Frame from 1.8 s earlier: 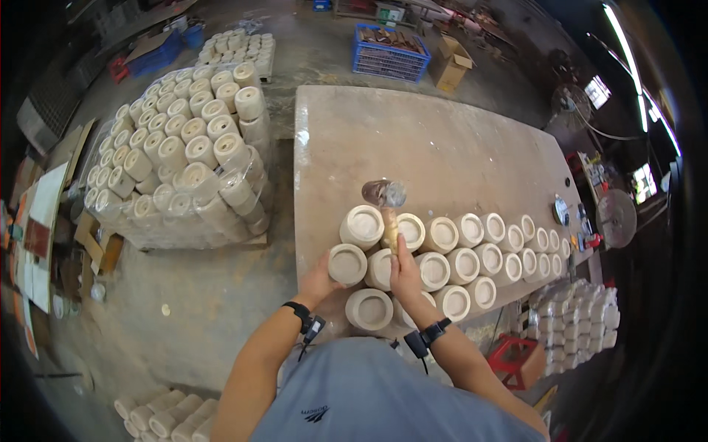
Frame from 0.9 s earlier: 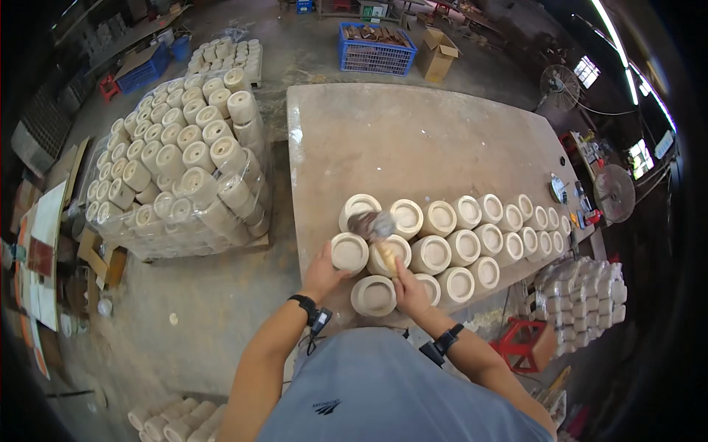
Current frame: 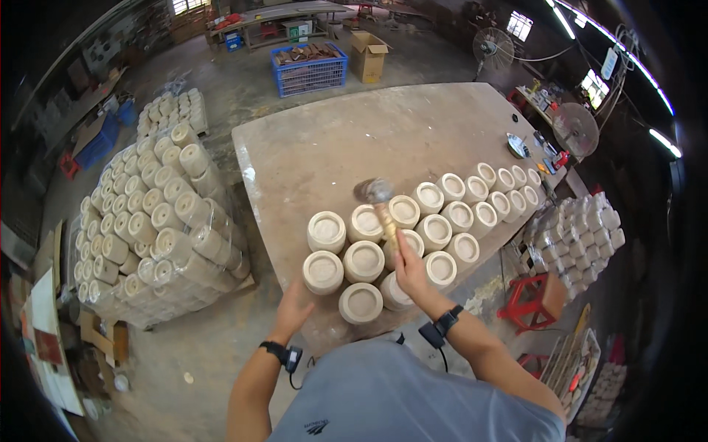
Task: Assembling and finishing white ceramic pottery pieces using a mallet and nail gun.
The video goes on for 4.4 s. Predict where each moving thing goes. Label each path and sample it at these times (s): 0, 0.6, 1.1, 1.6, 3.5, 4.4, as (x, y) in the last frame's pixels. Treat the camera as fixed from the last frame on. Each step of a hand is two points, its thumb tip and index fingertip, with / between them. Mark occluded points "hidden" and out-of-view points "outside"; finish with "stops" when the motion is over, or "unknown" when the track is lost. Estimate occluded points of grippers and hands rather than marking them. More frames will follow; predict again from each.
wooden-handled mallet with wrapped head: (381, 206) (383, 207) (343, 258) (415, 235) (445, 270) (489, 220)
left hand: (316, 305)/(297, 280) (282, 378)/(275, 378) (283, 380)/(282, 382) (280, 382)/(277, 381) (303, 366)/(300, 365) (383, 322)/(387, 309)
right hand: (391, 254)/(397, 230) (392, 249)/(398, 227) (372, 290)/(368, 267) (420, 281)/(429, 259) (444, 310)/(456, 289) (486, 260)/(497, 242)

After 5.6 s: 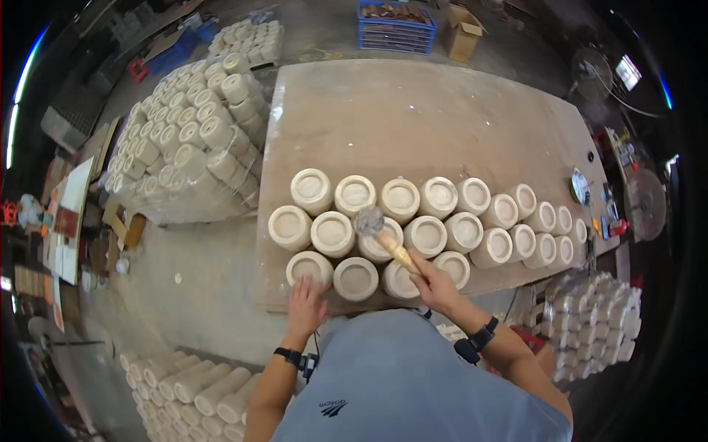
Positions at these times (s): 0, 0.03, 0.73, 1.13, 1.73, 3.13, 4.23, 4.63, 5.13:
wooden-handled mallet with wrapped head: (381, 233) (378, 228) (391, 227) (535, 253) (467, 235) (500, 213) (550, 251) (540, 223) (511, 205)
left hand: (325, 304)/(322, 284) (322, 303)/(318, 283) (316, 306)/(314, 286) (330, 290)/(331, 266) (365, 312)/(366, 289) (329, 342)/(322, 328) (329, 340)/(325, 338) unknown
right hand: (412, 279)/(412, 251) (410, 275)/(411, 246) (409, 278)/(417, 254) (507, 291)/(531, 280) (472, 276)/(483, 255) (504, 247)/(512, 228) (537, 285)/(550, 273) (533, 257)/(543, 243) (516, 244)/(520, 225)

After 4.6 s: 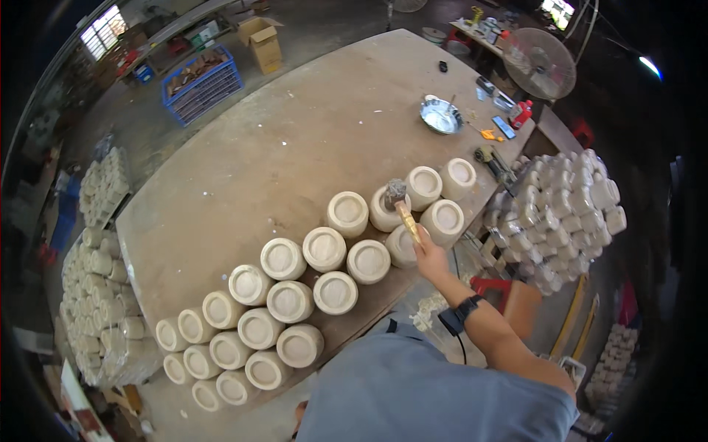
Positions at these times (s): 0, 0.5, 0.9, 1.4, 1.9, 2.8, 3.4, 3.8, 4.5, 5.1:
wooden-handled mallet with wrapped head: (400, 206) (345, 220) (433, 183) (456, 219) (498, 168) (489, 269) (549, 416) hidden hidden hidden
yellow pneumatic nail gun: (493, 165) (493, 165) (493, 165) (493, 165) (493, 165) (493, 165) (493, 165) (493, 165) (493, 165) (479, 161)
right hand: (415, 246)/(418, 224) (378, 253)/(372, 231) (444, 223)/(448, 203) (464, 261)/(471, 239) (490, 209)/(504, 190) (486, 304)/(484, 296) (536, 412)/(541, 417) (528, 414)/(537, 418) (513, 286)/(515, 281) (473, 181)/(479, 169)

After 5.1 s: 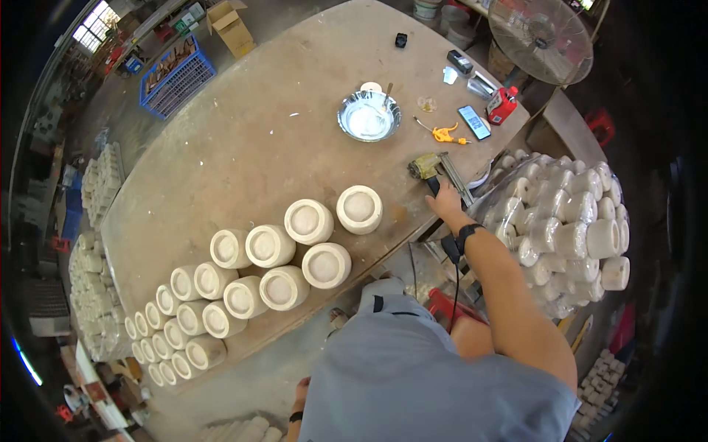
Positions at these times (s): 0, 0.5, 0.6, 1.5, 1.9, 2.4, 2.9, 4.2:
yellow pneumatic nail gun: (436, 175) (442, 169) (435, 173) (390, 186) (374, 207) (366, 211) (363, 225) (417, 223)
left hand: (314, 378)/(315, 377) (317, 354)/(310, 349) (330, 365)/(325, 361) (311, 298)/(271, 283) (306, 306)/(267, 288) (300, 310)/(263, 291) (292, 318)/(257, 296) (298, 317)/(259, 299)
right hand: (428, 197)/(440, 181) (440, 176)/(445, 170) (428, 184)/(435, 186) (388, 197)/(403, 193) (384, 220)/(400, 218) (380, 221)/(385, 222) (380, 239)/(380, 235) (417, 239)/(416, 229)

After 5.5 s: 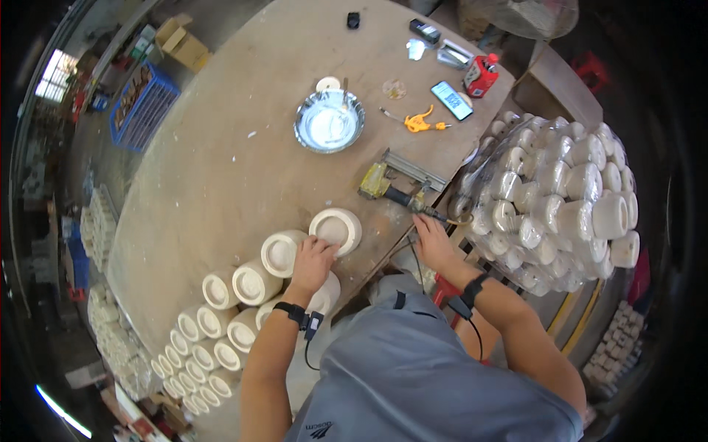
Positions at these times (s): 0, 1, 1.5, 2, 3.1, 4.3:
small metal hammer: hidden hidden hidden (452, 432) (497, 360) (380, 237)
left hand: (332, 259)/(338, 245) (309, 222)/(319, 208) (324, 217)/(326, 199) (368, 308)/(359, 293) (339, 311)/(343, 301) (350, 285)/(343, 254)
right hand: (421, 242)/(416, 217) (415, 390)/(418, 389) (439, 417)/(445, 416) outside (477, 379)/(477, 376) (409, 255)/(408, 242)

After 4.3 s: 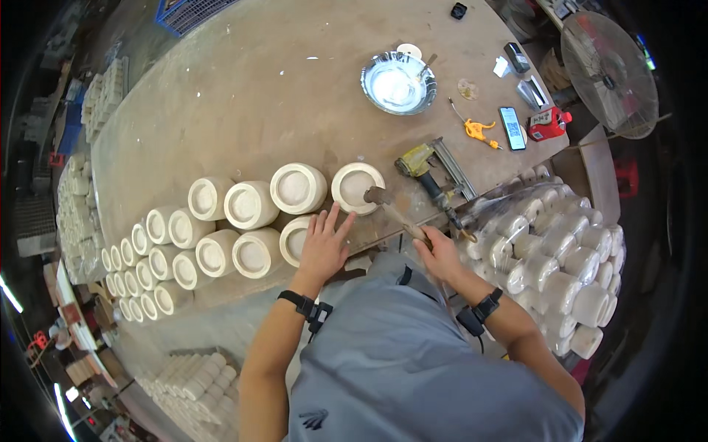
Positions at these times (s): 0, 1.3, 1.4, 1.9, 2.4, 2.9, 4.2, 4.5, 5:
yellow pneumatic nail gun: (434, 172) (434, 172) (434, 172) (434, 172) (434, 172) (434, 172) (340, 215) (347, 207) (343, 237)
small metal hammer: (396, 214) (382, 212) (380, 206) (385, 198) (448, 175) (482, 147) (462, 153) stops
left hand: (345, 248)/(354, 214) (346, 244)/(360, 213) (346, 244)/(360, 213) (344, 241)/(360, 211) (346, 242)/(360, 207) (348, 236)/(348, 202) (331, 257)/(298, 215) (339, 254)/(305, 211) (342, 256)/(308, 213)
right hand: (416, 244)/(419, 232) (415, 234)/(407, 210) (415, 234)/(408, 209) (417, 228)/(412, 202) (453, 203)/(457, 178) (466, 171)/(473, 149) (340, 232)/(357, 225) (346, 224)/(361, 211) (346, 248)/(354, 241)

